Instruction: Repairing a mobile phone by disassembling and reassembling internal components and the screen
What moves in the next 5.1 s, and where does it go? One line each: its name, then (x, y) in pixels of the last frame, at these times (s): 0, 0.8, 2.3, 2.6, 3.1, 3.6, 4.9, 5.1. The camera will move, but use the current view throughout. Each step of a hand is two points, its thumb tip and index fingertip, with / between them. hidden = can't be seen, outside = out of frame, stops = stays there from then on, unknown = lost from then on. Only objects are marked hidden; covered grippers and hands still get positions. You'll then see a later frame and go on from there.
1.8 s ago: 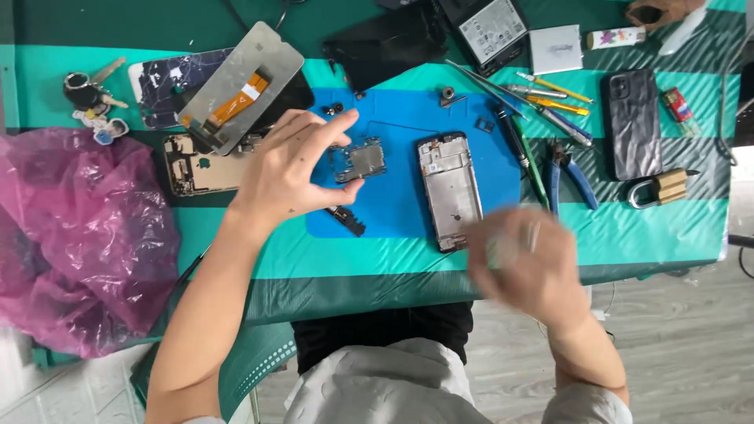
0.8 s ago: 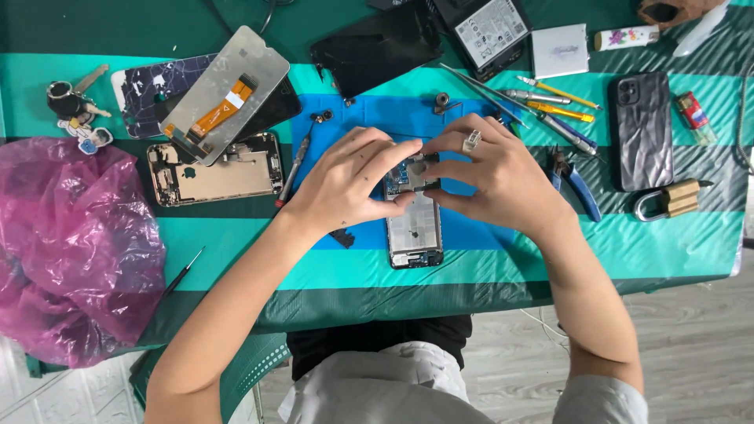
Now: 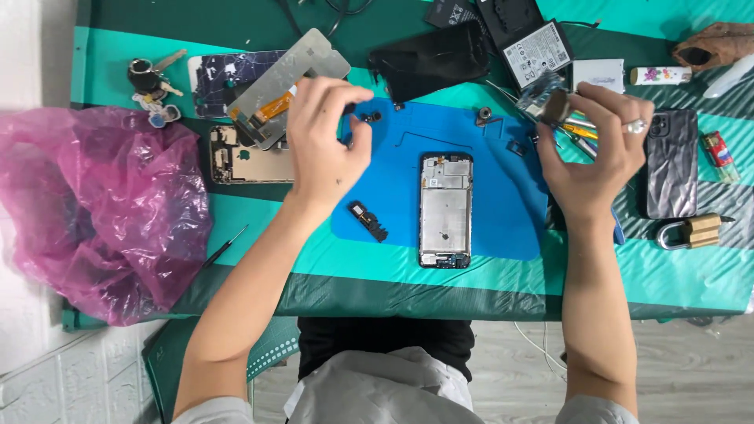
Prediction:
phone motherboard: (544, 99) (503, 124) (467, 152) (465, 155) (454, 164) (454, 177) stops
black rear camera module: (366, 118) hidden (426, 150) (430, 154) (437, 159) (443, 166) (465, 167) (461, 174)
left hand: (349, 114)/(367, 99) (383, 113)/(379, 119) (424, 154)/(431, 137) (429, 155)/(438, 139) (432, 153)/(445, 139) (437, 162)/(448, 153) (445, 176)/(444, 157) (441, 175)/(446, 157)
right hand: (544, 113)/(569, 102) (501, 142)/(531, 120) (477, 162)/(486, 144) (473, 167)/(483, 144) (466, 175)/(468, 154) (449, 187)/(453, 161) (461, 172)/(469, 157) (459, 177)/(462, 167)

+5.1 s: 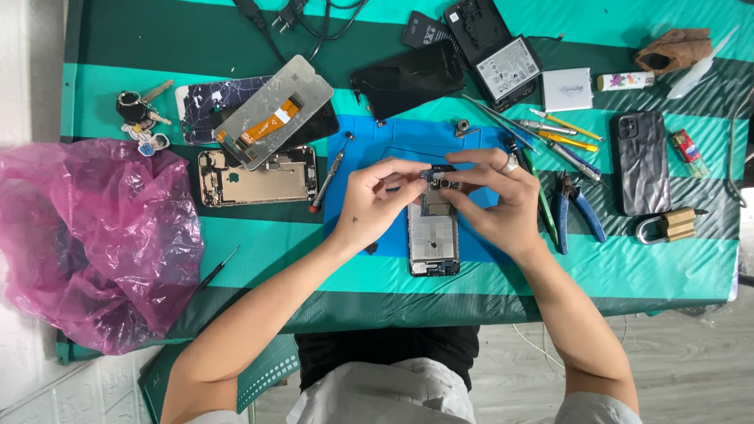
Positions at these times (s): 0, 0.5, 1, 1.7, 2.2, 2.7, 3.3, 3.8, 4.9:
phone motherboard: (437, 190) (436, 190) (434, 192) (426, 200) (427, 202) (441, 317) (429, 315) (428, 319) (426, 176)
black rear camera module: (444, 183) (442, 182) (439, 184) (429, 193) (430, 195) (457, 311) (447, 310) (446, 314) (429, 159)
tiny black camera module: (350, 137) (350, 137) (350, 137) (350, 137) (350, 137) (350, 137) (350, 137) (356, 136) (478, 148)
left hand: (425, 185)/(429, 167) (425, 187)/(431, 166) (427, 188)/(431, 168) (423, 188)/(423, 179) (420, 192)/(423, 174) (451, 301)/(469, 296) (441, 300)/(459, 296) (441, 306)/(458, 299) (422, 176)/(424, 145)
right hand: (442, 186)/(443, 176) (441, 188)/(444, 175) (438, 190)/(441, 176) (429, 198)/(433, 187) (439, 199)/(439, 177) (474, 147)/(458, 141) (383, 129)/(386, 126) (356, 140)/(354, 135) (478, 157)/(488, 144)

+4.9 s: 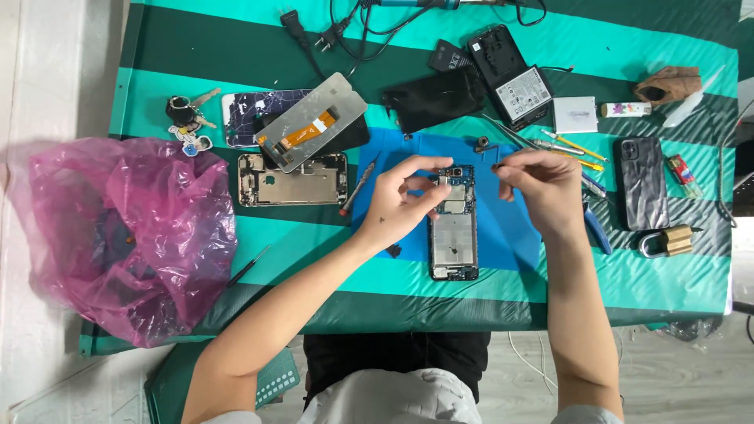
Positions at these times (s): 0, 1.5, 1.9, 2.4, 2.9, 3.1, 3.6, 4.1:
tiny black camera module: (495, 168) (474, 189) (469, 186) (460, 187) (455, 188) (453, 189) (451, 189) (456, 198)
left hand: (449, 188)/(451, 160) (440, 181)/(459, 162) (440, 184)/(460, 166) (442, 188)/(460, 165) (450, 190)/(464, 177) (447, 189)/(461, 180) (446, 188)/(456, 186) (452, 192)/(464, 189)
right hand: (496, 175)/(506, 164) (477, 195)/(485, 183) (469, 193)/(474, 184) (463, 194)/(468, 187) (459, 196)/(466, 189) (457, 196)/(465, 190) (454, 197)/(463, 193) (457, 204)/(473, 190)

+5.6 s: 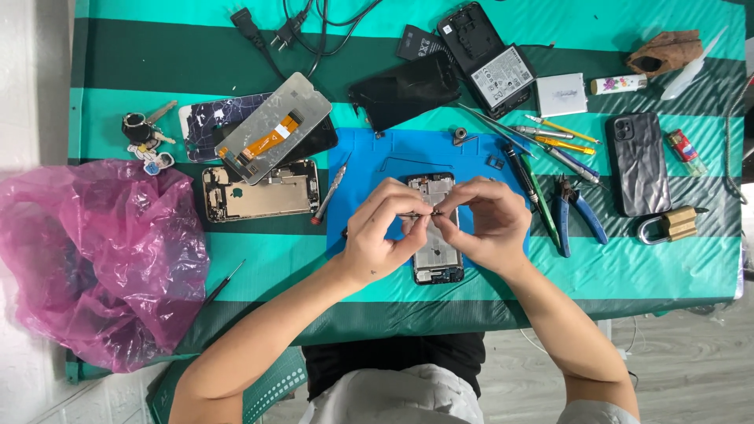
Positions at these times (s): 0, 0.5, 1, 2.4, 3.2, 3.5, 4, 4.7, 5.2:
phone motherboard: (424, 213) (428, 217) (428, 215) (430, 198) (472, 161) (443, 185) (450, 181) (450, 168) (443, 187)
left hand: (426, 209)/(436, 208) (427, 209)/(440, 211) (428, 211)/(440, 213) (413, 191)/(414, 194) (395, 188)/(426, 177) (366, 173)/(394, 154) (366, 160)/(378, 152) (384, 144)/(389, 125) (385, 148)/(397, 129)
right hand: (434, 221)/(454, 190) (436, 222)/(459, 192) (436, 223)/(457, 189) (432, 205)/(426, 204) (477, 164)/(470, 149) (452, 186)/(446, 166) (448, 205)/(448, 158) (442, 188)/(454, 143) (433, 206)/(443, 162)

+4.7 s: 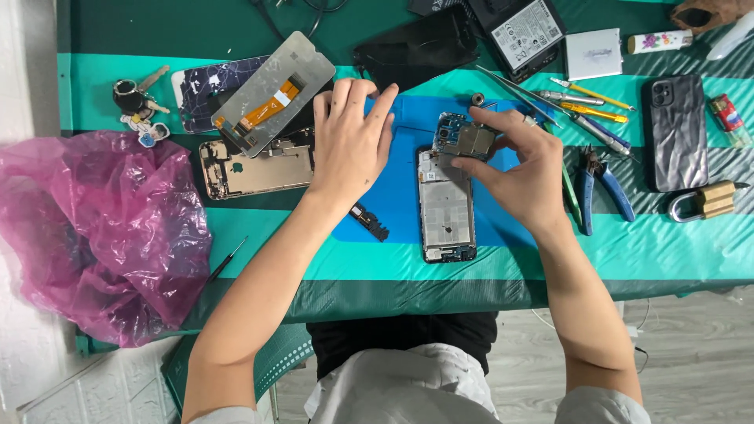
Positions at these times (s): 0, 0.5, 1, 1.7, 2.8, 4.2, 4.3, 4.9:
phone motherboard: (464, 138) (456, 158) (459, 152) (456, 154) (446, 166) (458, 166) stops
tiny black camera module: hidden hidden hidden hidden (406, 130) (443, 161) stops
left hand: (391, 112)/(397, 90) (392, 116)/(406, 95) (390, 105)/(397, 92) (399, 109)/(395, 102) (401, 129)/(419, 125) (438, 166)/(447, 160) (438, 166)/(445, 159) (441, 168)/(446, 165)
right hand: (455, 161)/(469, 110) (445, 180)/(457, 131) (449, 173)/(464, 127) (447, 176)/(459, 127) (448, 172)/(446, 138) (446, 176)/(441, 142) stops

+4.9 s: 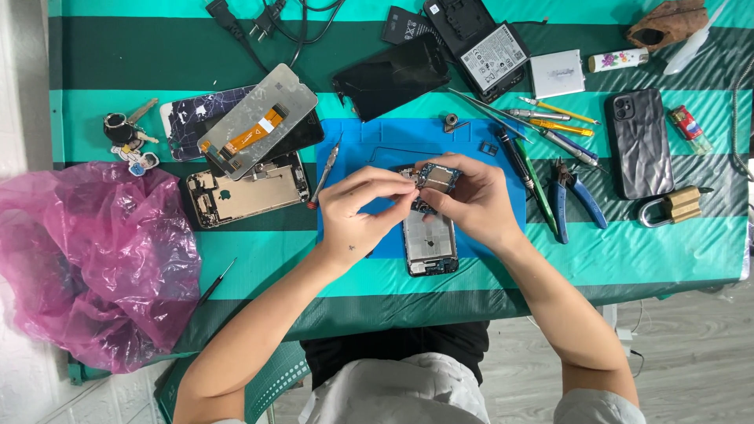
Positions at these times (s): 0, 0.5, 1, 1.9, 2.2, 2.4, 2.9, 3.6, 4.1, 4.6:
phone motherboard: (434, 185) (436, 185) (442, 188) (442, 187) (437, 189) (436, 191) (436, 194) (432, 195) (431, 198) (432, 203)
left hand: (415, 187)/(420, 184) (419, 192)/(420, 191) (422, 195)/(419, 201) (421, 199)/(421, 198) (415, 195)/(417, 194) (413, 194)/(416, 196) (413, 193)/(412, 197) (411, 190)/(411, 194) (405, 188)/(409, 195) (415, 200)/(402, 203)
right hand: (419, 195)/(419, 167) (421, 195)/(426, 175) (424, 195)/(431, 184) (421, 195)/(432, 181) (419, 199)/(427, 183) (419, 199)/(423, 181) (418, 201)/(422, 186) (414, 200)/(417, 184) (412, 202)/(411, 186) (417, 207)/(414, 190)

